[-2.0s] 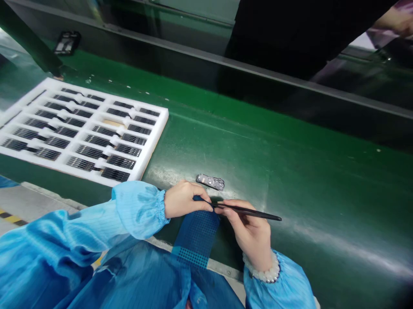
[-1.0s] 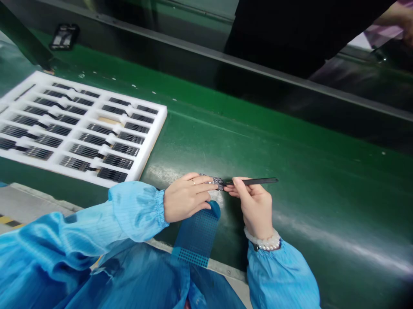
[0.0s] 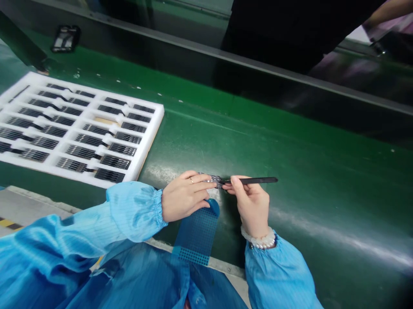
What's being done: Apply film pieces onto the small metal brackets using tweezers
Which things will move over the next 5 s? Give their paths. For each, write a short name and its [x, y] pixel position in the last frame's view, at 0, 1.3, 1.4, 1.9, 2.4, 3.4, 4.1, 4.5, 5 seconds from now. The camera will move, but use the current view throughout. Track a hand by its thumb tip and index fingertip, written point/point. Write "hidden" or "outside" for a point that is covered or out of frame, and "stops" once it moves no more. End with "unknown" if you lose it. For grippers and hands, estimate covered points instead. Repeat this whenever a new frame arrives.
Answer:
black tweezers: [249, 180] [247, 188] [247, 188] [248, 188] [230, 186] [237, 200] [225, 205] [254, 201] [247, 202]
blue film sheet: [196, 232] [198, 232] [198, 232] [197, 232] [196, 224] [202, 221] [191, 220] [189, 222] [187, 223]
small metal bracket: [212, 180] [212, 180] [212, 180] [212, 181] [207, 179] [230, 170] stops
left hand: [213, 203]/[208, 199] [212, 202]/[205, 200] [212, 202]/[205, 200] [212, 202]/[205, 199] [207, 193]/[201, 190] [210, 197]/[207, 194] [209, 199]/[213, 198] [208, 198]/[207, 201] [206, 198]/[204, 203]
right hand: [232, 177]/[231, 177] [229, 184]/[226, 181] [229, 184]/[226, 181] [228, 185]/[227, 182] [218, 187]/[215, 181] [220, 201]/[224, 192] [216, 203]/[216, 203] [236, 198]/[229, 188] [224, 202]/[224, 192]

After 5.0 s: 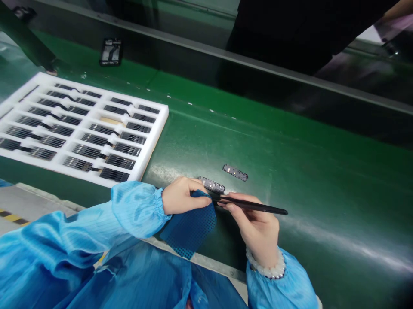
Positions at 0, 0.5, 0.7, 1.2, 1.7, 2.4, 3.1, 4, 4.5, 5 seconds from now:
black tweezers: [252, 205] [250, 206] [250, 206] [249, 202] [249, 202] [257, 195] [254, 188] [254, 202] [236, 187] [237, 197]
right hand: [228, 204]/[229, 194] [227, 204]/[227, 196] [227, 204]/[227, 196] [227, 202]/[228, 194] [227, 202]/[228, 194] [237, 193]/[237, 189] [236, 185]/[237, 183] [234, 195]/[235, 189] [223, 195]/[221, 186] [224, 199]/[221, 194]

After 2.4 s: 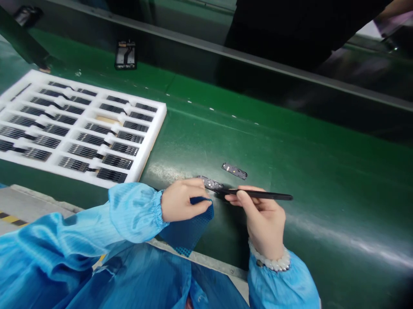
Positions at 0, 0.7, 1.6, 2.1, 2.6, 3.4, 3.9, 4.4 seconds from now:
black tweezers: [257, 194] [254, 187] [254, 200] [235, 186] [237, 195] [271, 178] [234, 200] [234, 204]
blue film sheet: [187, 227] [186, 228] [185, 228] [184, 223] [183, 223] [189, 218] [195, 219] [197, 222]
small metal bracket: [211, 184] [213, 186] [213, 185] [209, 183] [212, 187] [241, 170] stops
left hand: [210, 199]/[209, 204] [209, 199]/[205, 204] [208, 198]/[205, 203] [206, 193]/[206, 195] [207, 195]/[206, 196] [209, 194]/[209, 196] [212, 195]/[211, 193] [213, 201]/[215, 196]
right hand: [236, 192]/[237, 187] [236, 183]/[237, 182] [234, 194]/[235, 187] [223, 194]/[221, 185] [224, 198]/[220, 193] [255, 179]/[257, 172] [217, 201]/[224, 190] [217, 201]/[221, 197]

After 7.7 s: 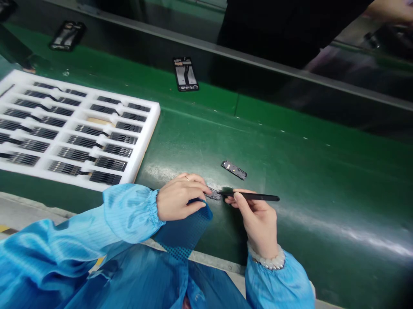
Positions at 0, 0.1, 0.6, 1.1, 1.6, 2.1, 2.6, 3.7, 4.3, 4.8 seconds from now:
black tweezers: [250, 197] [250, 197] [250, 212] [225, 194] [259, 186] [299, 186] [232, 207] [242, 217] [239, 218] [236, 218]
blue film sheet: [185, 231] [185, 231] [184, 231] [177, 225] [178, 224] [183, 224] [197, 227] [192, 232] [190, 235] [188, 237]
small metal bracket: [212, 194] [212, 194] [212, 194] [205, 189] [228, 180] [234, 169] stops
left hand: [205, 202]/[204, 204] [205, 202]/[204, 204] [204, 202]/[204, 204] [200, 200]/[198, 200] [201, 198]/[199, 200] [204, 199]/[203, 199] [208, 202]/[209, 194] [206, 203]/[205, 205] [205, 205]/[203, 206] [203, 207]/[202, 207]
right hand: [235, 194]/[234, 191] [234, 195]/[233, 192] [234, 207]/[234, 199] [215, 199]/[209, 194] [241, 183]/[243, 183] [283, 174]/[284, 163] [214, 203]/[218, 198] [216, 210]/[214, 202] [213, 212]/[209, 205] [212, 213]/[208, 206]

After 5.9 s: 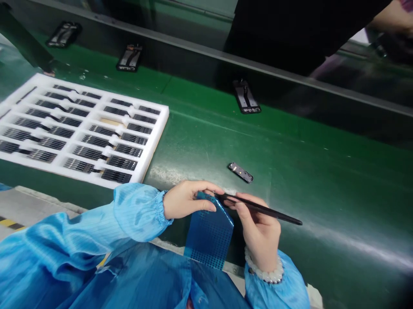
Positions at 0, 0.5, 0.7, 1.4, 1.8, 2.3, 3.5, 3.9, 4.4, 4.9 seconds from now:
black tweezers: [262, 209] [249, 214] [259, 214] [254, 216] [254, 216] [259, 215] [248, 196] [248, 196] [249, 198] [248, 200]
blue film sheet: [209, 233] [214, 231] [215, 231] [209, 231] [208, 231] [210, 233] [198, 241] stops
left hand: [216, 208]/[223, 194] [217, 206]/[218, 202] [217, 208]/[218, 204] [217, 206]/[214, 206] [216, 205]/[214, 206] [217, 207]/[213, 206] [215, 212]/[210, 208] stops
right hand: [236, 203]/[234, 196] [226, 207]/[225, 198] [233, 208]/[232, 199] [229, 212]/[226, 206] [228, 212]/[226, 207] [232, 211]/[230, 207] [227, 194]/[225, 194] [228, 193]/[226, 194] [228, 195]/[225, 194] [227, 197]/[225, 196]

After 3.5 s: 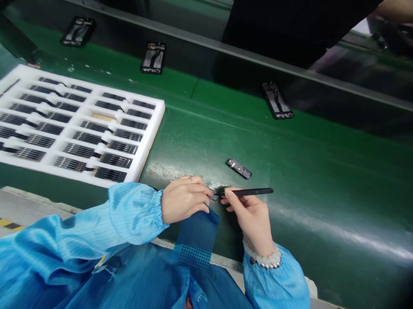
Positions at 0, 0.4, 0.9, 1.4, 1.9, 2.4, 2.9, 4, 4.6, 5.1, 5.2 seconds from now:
black tweezers: [247, 192] [247, 192] [248, 195] [247, 196] [245, 204] [226, 204] [253, 207] [268, 216] [256, 204] [249, 208] [247, 209]
blue film sheet: [197, 238] [197, 238] [197, 238] [197, 238] [197, 238] [187, 235] [188, 236] [209, 228] [196, 220] [194, 226] [194, 227]
small metal bracket: [213, 195] [213, 195] [213, 195] [213, 195] [213, 195] [206, 190] [220, 191] [239, 168] stops
left hand: [214, 209]/[208, 205] [214, 209]/[208, 205] [214, 207]/[208, 205] [214, 207]/[208, 204] [213, 208]/[208, 205] [205, 204]/[200, 201] [207, 204]/[203, 202] [211, 204]/[209, 201] [208, 197]/[213, 189] [210, 201]/[209, 200] [210, 201]/[209, 201]
right hand: [225, 190]/[224, 191] [226, 190]/[224, 190] [226, 191]/[224, 191] [225, 193]/[224, 192] [227, 199]/[225, 196] [216, 200]/[213, 198] [232, 199]/[239, 195] [245, 199]/[240, 184] [234, 200]/[231, 191] [220, 203]/[220, 195] [218, 204]/[219, 196]

